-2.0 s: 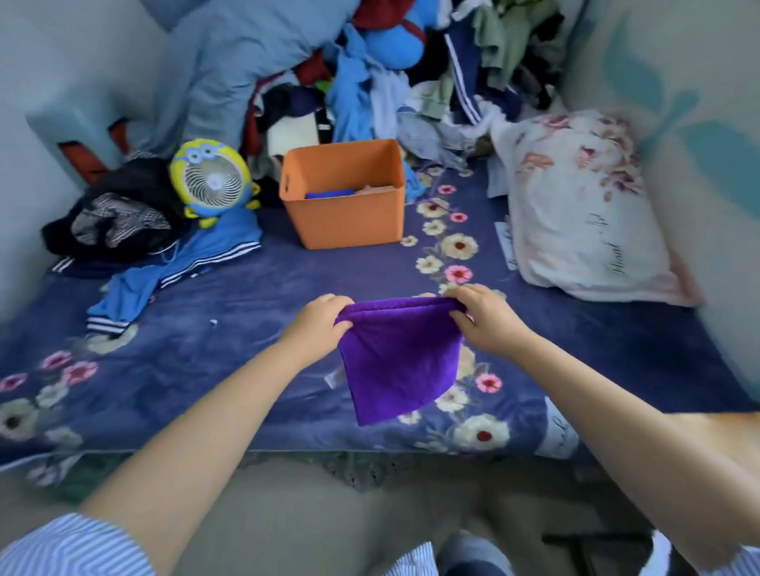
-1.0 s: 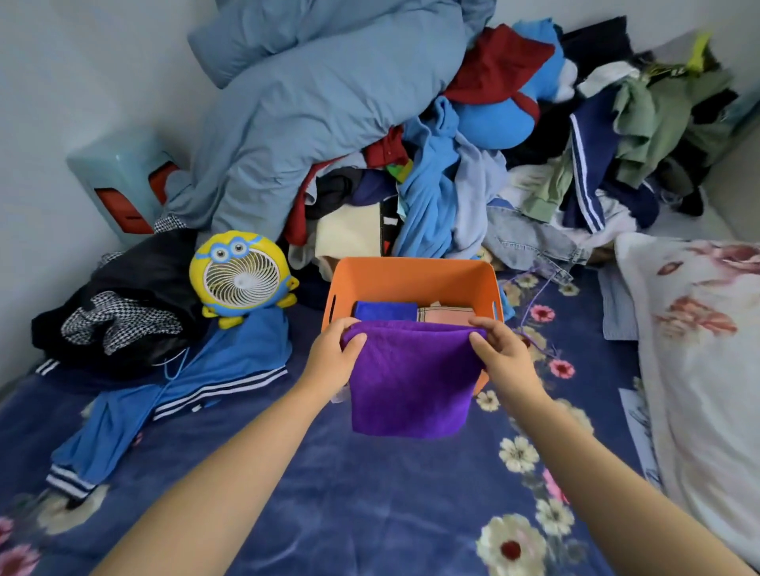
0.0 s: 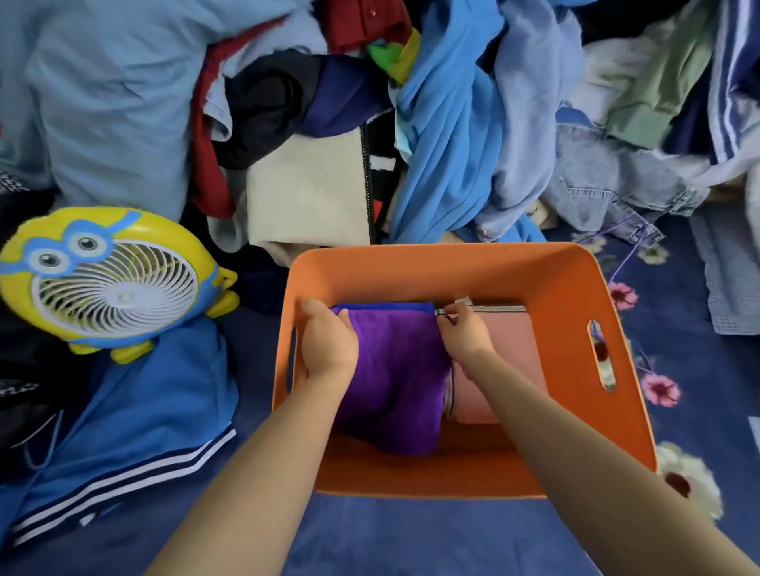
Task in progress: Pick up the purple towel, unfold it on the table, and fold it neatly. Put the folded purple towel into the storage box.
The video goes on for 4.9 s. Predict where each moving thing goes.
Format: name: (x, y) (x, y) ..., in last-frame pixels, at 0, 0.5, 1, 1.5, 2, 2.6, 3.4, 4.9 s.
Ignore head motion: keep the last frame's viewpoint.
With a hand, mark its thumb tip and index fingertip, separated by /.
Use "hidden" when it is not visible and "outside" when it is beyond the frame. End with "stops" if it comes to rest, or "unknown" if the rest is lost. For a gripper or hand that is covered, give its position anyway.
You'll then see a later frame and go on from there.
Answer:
purple towel: (389, 374) (388, 353) (384, 356) (388, 368) (388, 368) (388, 368) hidden hidden
left hand: (333, 306)/(312, 306) (367, 331)/(362, 318) (379, 345)/(367, 312) (362, 329)/(360, 318) unknown
right hand: (440, 317)/(443, 311) (413, 325)/(417, 314) (395, 345)/(402, 312) (454, 347)/(447, 326) unknown

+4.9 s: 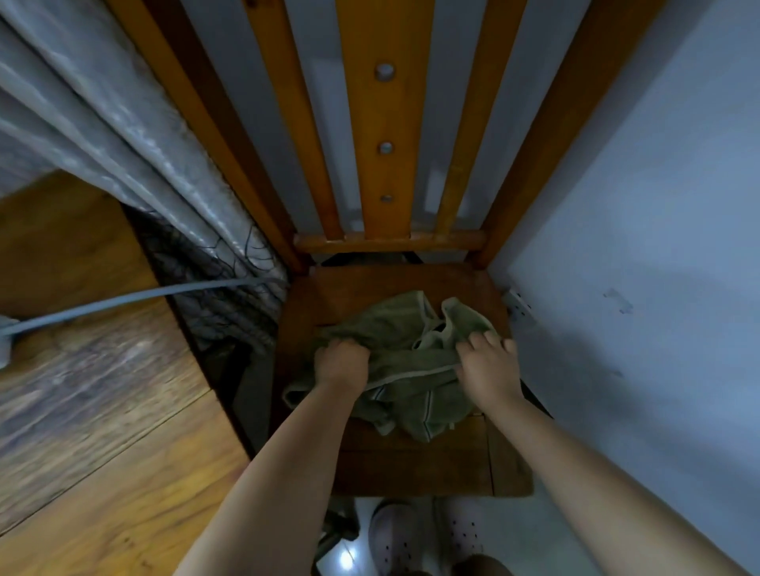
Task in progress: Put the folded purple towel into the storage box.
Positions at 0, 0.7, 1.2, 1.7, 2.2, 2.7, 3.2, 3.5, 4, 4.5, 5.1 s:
green towel: (404, 362) (378, 300) hidden hidden outside outside outside hidden hidden outside outside
left hand: (359, 357)/(358, 360) (140, 182)/(184, 193) unknown
right hand: (455, 357)/(456, 348) (460, 83)/(445, 85) unknown

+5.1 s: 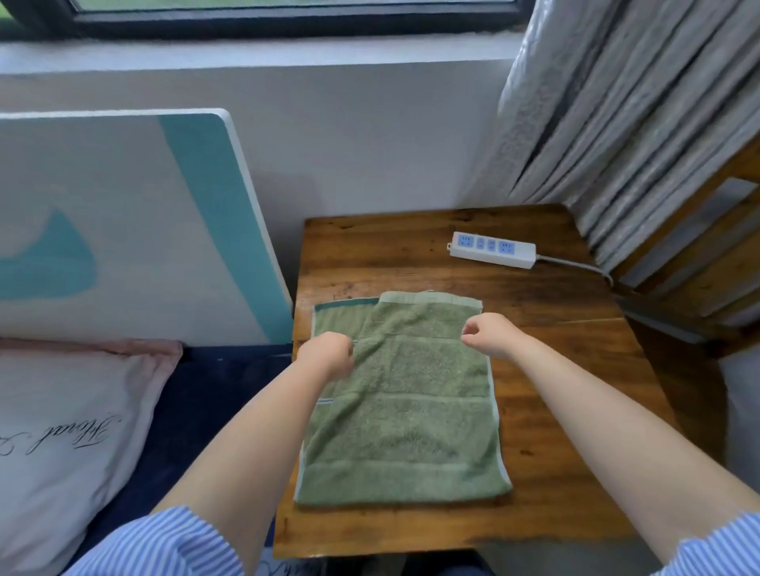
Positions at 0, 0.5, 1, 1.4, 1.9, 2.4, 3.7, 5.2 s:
green towel: (404, 401) (414, 380) (411, 384) (404, 388) (393, 374) (395, 377) (395, 117) (382, 288)
left hand: (342, 352)/(340, 364) (385, 295)/(387, 285) (373, 310)/(374, 311) (351, 313)/(345, 311) (310, 301)/(312, 300) (320, 305)/(318, 306) (310, 96)/(314, 102) (294, 321)/(301, 318)
right hand: (461, 333)/(461, 338) (471, 305)/(460, 286) (487, 301)/(481, 303) (479, 305)/(473, 310) (437, 290)/(435, 294) (436, 297)/(439, 301) (504, 101)/(491, 83) (491, 325)/(480, 320)

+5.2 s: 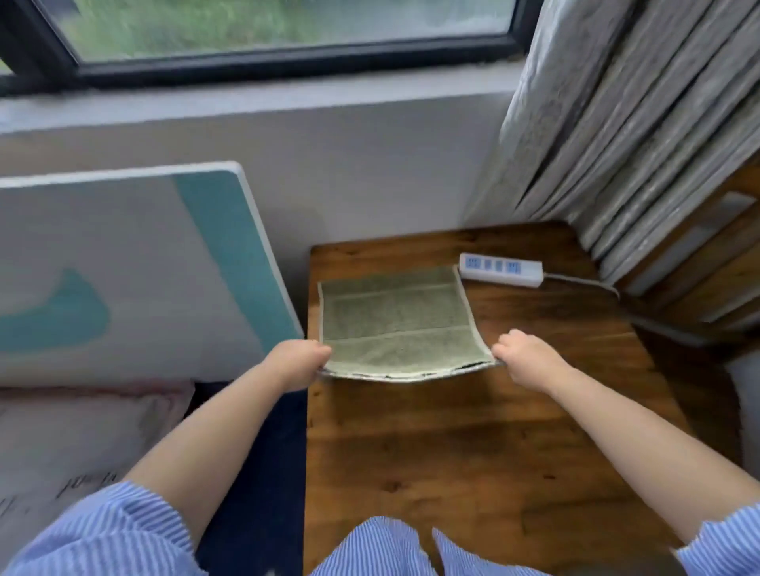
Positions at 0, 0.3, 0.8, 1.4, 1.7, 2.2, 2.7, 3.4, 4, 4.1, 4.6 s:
green towel: (398, 327) (404, 375) (412, 422) stops
left hand: (313, 365)/(319, 361) (318, 447)/(333, 439) (321, 508)/(312, 503) (316, 399)/(321, 397) (321, 380)/(321, 391) (325, 377)/(314, 373) (371, 396)/(356, 369) (386, 472)/(378, 434) (434, 435)/(421, 397) (432, 438)/(419, 401) (418, 425)/(405, 397)
right hand: (508, 357)/(496, 351) (514, 445)/(499, 433) (522, 497)/(525, 502) (501, 387)/(497, 389) (489, 374)/(480, 374) (481, 372)/(485, 352) (422, 385)/(426, 362) (430, 486)/(437, 462) (483, 436)/(508, 434) (483, 435)/(509, 432) (479, 405)/(474, 406)

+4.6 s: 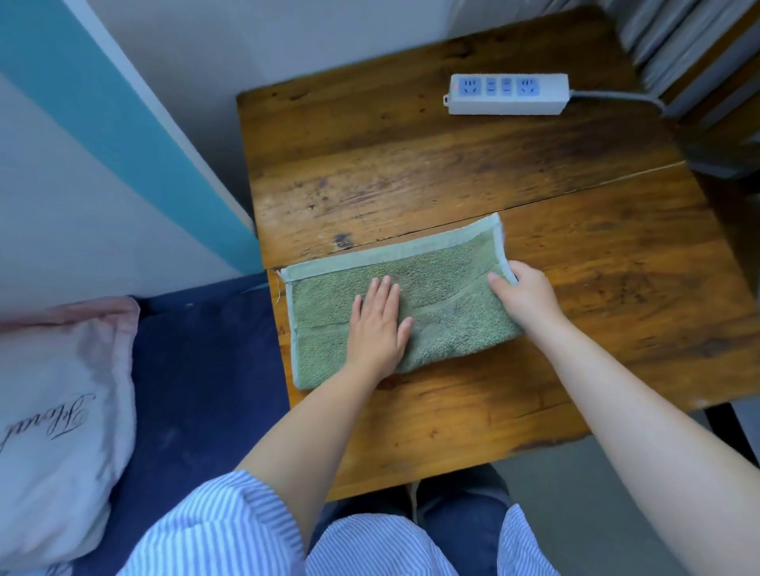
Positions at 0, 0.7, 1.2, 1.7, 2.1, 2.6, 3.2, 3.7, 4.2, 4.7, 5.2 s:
green towel: (401, 303) (336, 312) (343, 316) (344, 318) (342, 320) (332, 361) outside hidden hidden hidden outside
left hand: (414, 309)/(393, 277) (247, 380)/(248, 371) (298, 368)/(293, 358) (306, 356)/(281, 346) (312, 373)/(283, 356) (292, 415)/(298, 402) outside unknown
right hand: (491, 274)/(483, 277) (325, 344)/(308, 328) (391, 379)/(366, 340) (380, 346)/(390, 312) (383, 383)/(369, 334) (420, 391)/(392, 381) outside unknown

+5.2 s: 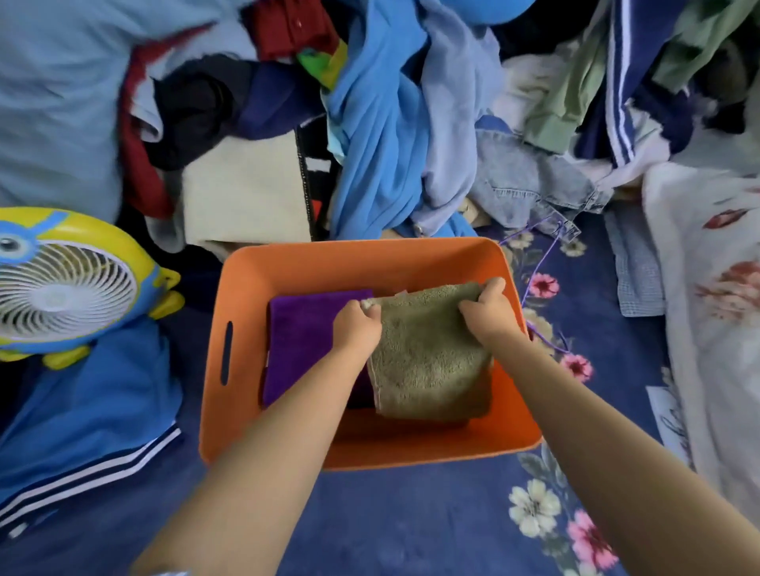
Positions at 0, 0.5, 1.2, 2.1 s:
green towel: (430, 353) (415, 343) (417, 344) (440, 370)
left hand: (371, 304)/(364, 313) (382, 291)/(374, 295) (371, 307)/(368, 298) (368, 458)/(357, 454)
right hand: (465, 303)/(476, 293) (430, 306)/(436, 287) (411, 328)/(422, 299) (465, 449)/(462, 471)

